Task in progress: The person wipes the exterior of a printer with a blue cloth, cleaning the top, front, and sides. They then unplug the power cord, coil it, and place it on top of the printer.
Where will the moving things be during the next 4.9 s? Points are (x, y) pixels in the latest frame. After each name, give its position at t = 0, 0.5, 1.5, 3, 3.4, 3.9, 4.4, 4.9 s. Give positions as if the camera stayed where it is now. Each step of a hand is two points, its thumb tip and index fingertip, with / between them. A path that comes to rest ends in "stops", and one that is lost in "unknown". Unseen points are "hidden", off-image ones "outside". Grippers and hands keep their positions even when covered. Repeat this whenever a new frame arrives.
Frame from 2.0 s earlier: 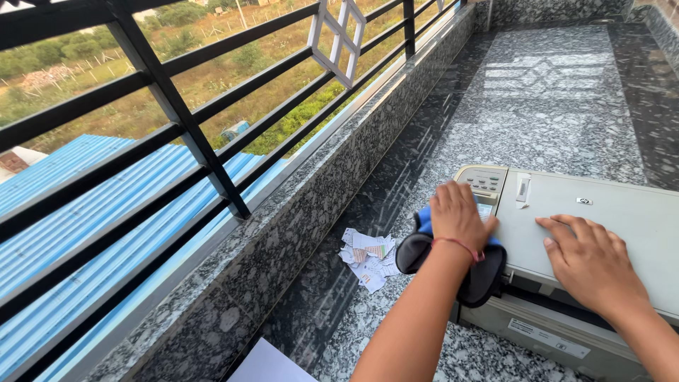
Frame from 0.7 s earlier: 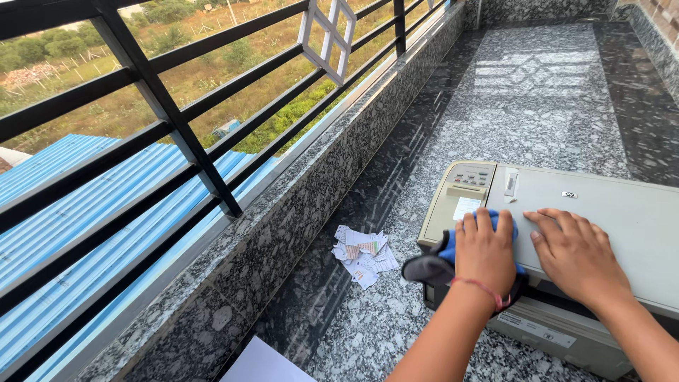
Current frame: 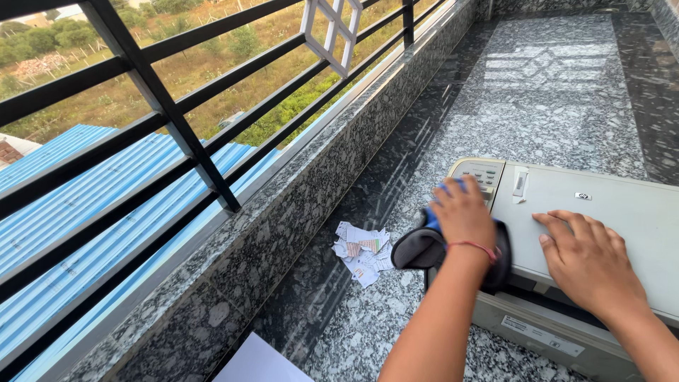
blue and dark grey cloth: (446, 242) (494, 254) (522, 267) (574, 239) (575, 247) (536, 248) (585, 263) (522, 220)
left hand: (474, 199)/(463, 177) (551, 233)/(551, 212) (594, 256)/(584, 235) (603, 187)/(542, 176) (594, 203)/(565, 189) (509, 208)/(498, 180) (506, 206)/(479, 179) (500, 205)/(479, 183)
right hand: (546, 241)/(542, 218) (574, 234)/(568, 215) (607, 225)/(621, 203) (621, 207)/(612, 188) (585, 221)/(632, 186) (525, 224)/(535, 203) (598, 244)/(588, 229) (514, 207)/(518, 195)

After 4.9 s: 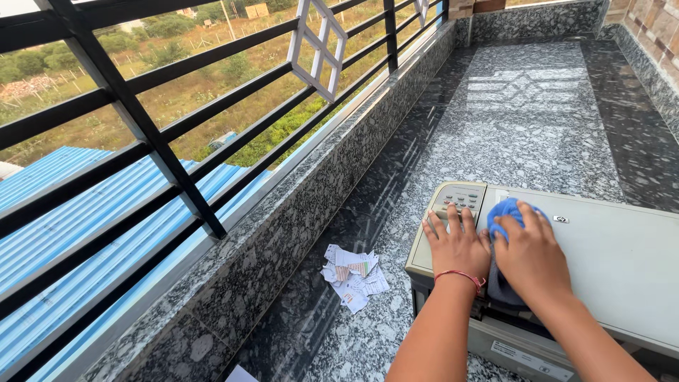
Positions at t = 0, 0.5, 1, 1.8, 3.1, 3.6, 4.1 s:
blue and dark grey cloth: (506, 246) (637, 273) (558, 297) outside (449, 344) (432, 337) (424, 323)
left hand: (484, 231)/(463, 208) (485, 229)/(462, 205) (486, 247)/(468, 216) outside/(446, 331) (402, 364)/(390, 324) (397, 360)/(382, 320) (394, 364)/(377, 323)
right hand: (497, 233)/(501, 221) (636, 259)/(639, 244) (547, 297)/(547, 271) outside (445, 379)/(428, 353) (412, 363)/(399, 336) (414, 351)/(394, 327)

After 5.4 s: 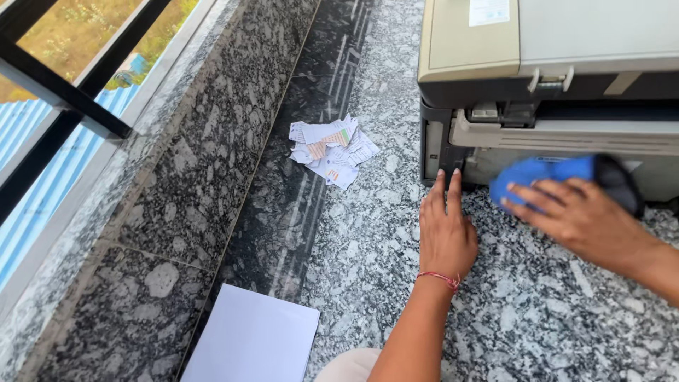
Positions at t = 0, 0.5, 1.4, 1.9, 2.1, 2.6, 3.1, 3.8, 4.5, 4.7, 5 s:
blue and dark grey cloth: (562, 180) (566, 194) (606, 183) (517, 162) (561, 177) (499, 156) (550, 183) (546, 164) (584, 157) (617, 172) (619, 192)
left hand: (465, 221)/(454, 172) (460, 226)/(451, 177) (463, 226)/(461, 176) (464, 227)/(455, 180) (463, 227)/(456, 178) (465, 228)/(458, 184) (465, 231)/(459, 183) (466, 232)/(461, 182) (516, 213)/(529, 156) (531, 200)/(575, 141) (575, 186)/(614, 122)
right hand: (550, 217)/(502, 199) (558, 233)/(501, 210) (603, 203)/(561, 191) (518, 186)/(463, 178) (563, 206)/(502, 193) (500, 184)/(455, 172) (549, 214)/(495, 205) (547, 199)/(492, 189) (594, 186)/(536, 161) (623, 196)/(591, 161) (616, 192)/outside

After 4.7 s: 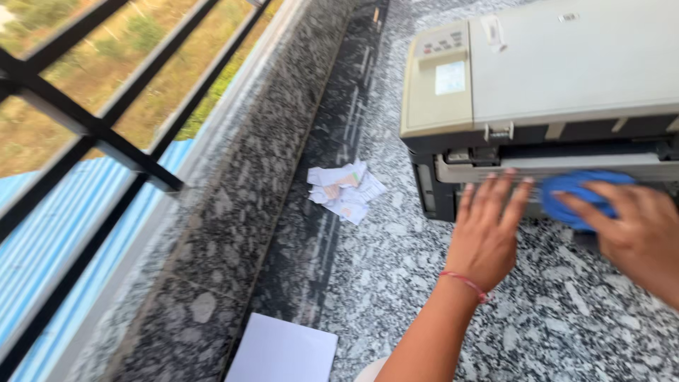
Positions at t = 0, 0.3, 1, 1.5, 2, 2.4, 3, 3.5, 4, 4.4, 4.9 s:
blue and dark grey cloth: (586, 202) (593, 218) (627, 234) (643, 237) (674, 241) (663, 227) outside outside (655, 230) (598, 243) (610, 243)
left hand: (503, 226)/(528, 179) (536, 214)/(556, 164) (560, 194)/(565, 161) (558, 193)/(567, 158) (562, 195)/(571, 157) (561, 193)/(572, 154) (559, 194)/(572, 153) stops
right hand: (596, 222)/(561, 193) (588, 219)/(647, 221) (649, 229)/outside (670, 230)/outside outside outside outside outside outside (611, 241)/(656, 234) (641, 249)/(646, 244)

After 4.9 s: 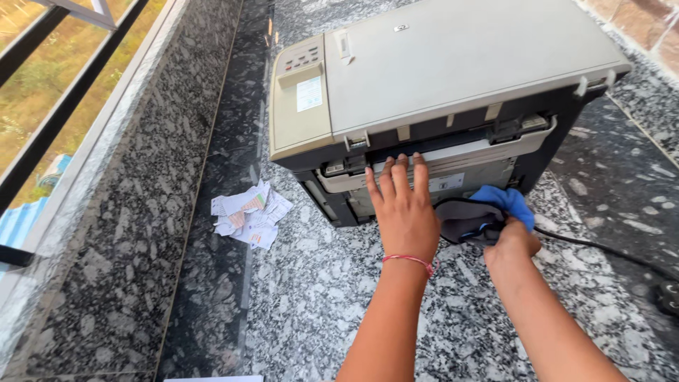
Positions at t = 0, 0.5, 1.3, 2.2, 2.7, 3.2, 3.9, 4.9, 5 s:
blue and dark grey cloth: (484, 214) (452, 196) (442, 190) (446, 240) (446, 240) (446, 240) (446, 240) (417, 259) (412, 259)
black power cord: (599, 247) (599, 247) (599, 247) (599, 247) (599, 247) (591, 256) (572, 256) (396, 307) (395, 307)
left hand: (417, 194)/(416, 154) (417, 190)/(416, 155) (418, 192)/(414, 156) (425, 211)/(414, 161) (512, 209)/(499, 195) (490, 192)/(497, 195) (490, 220)/(491, 212) (369, 277)/(375, 275) (367, 278)/(370, 274)
right hand: (506, 213)/(510, 208) (455, 193)/(447, 178) (437, 199)/(458, 176) (497, 226)/(499, 224) (509, 202)/(521, 208) (520, 207)/(524, 212) (494, 226)/(510, 215) (404, 248)/(424, 230) (408, 246)/(430, 240)

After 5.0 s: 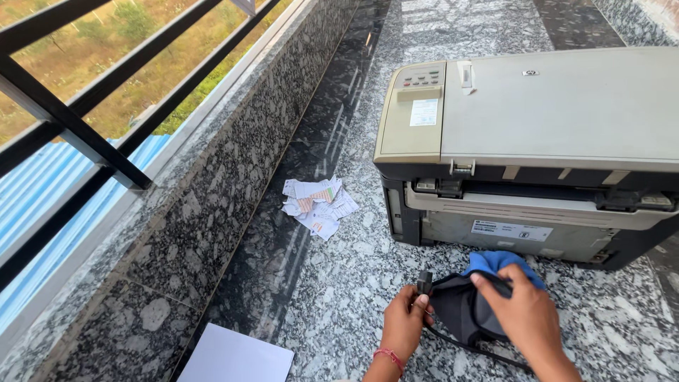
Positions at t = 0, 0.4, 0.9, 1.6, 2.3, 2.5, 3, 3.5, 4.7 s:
blue and dark grey cloth: (486, 295) (478, 316) (484, 314) (489, 316) (487, 317) (489, 317) (490, 317) (481, 325) (481, 322)
black power cord: (446, 337) (444, 343) (435, 332) (446, 303) (447, 304) (449, 305) (454, 301) (442, 296) (426, 296)
left hand: (424, 299)/(426, 296) (421, 296)/(421, 295) (423, 302)/(420, 302) (438, 312)/(436, 305) (440, 313)/(440, 305) (440, 317)/(444, 306) (440, 322)/(447, 306) (432, 298)/(432, 306) (422, 299)/(428, 300)
right hand: (478, 281)/(502, 282) (486, 266)/(491, 275) (457, 294)/(464, 285) (458, 299)/(461, 290) (456, 296)/(447, 294) (458, 296)/(452, 297) (457, 289)/(457, 294) (459, 295)/(453, 279) (462, 290)/(448, 276)

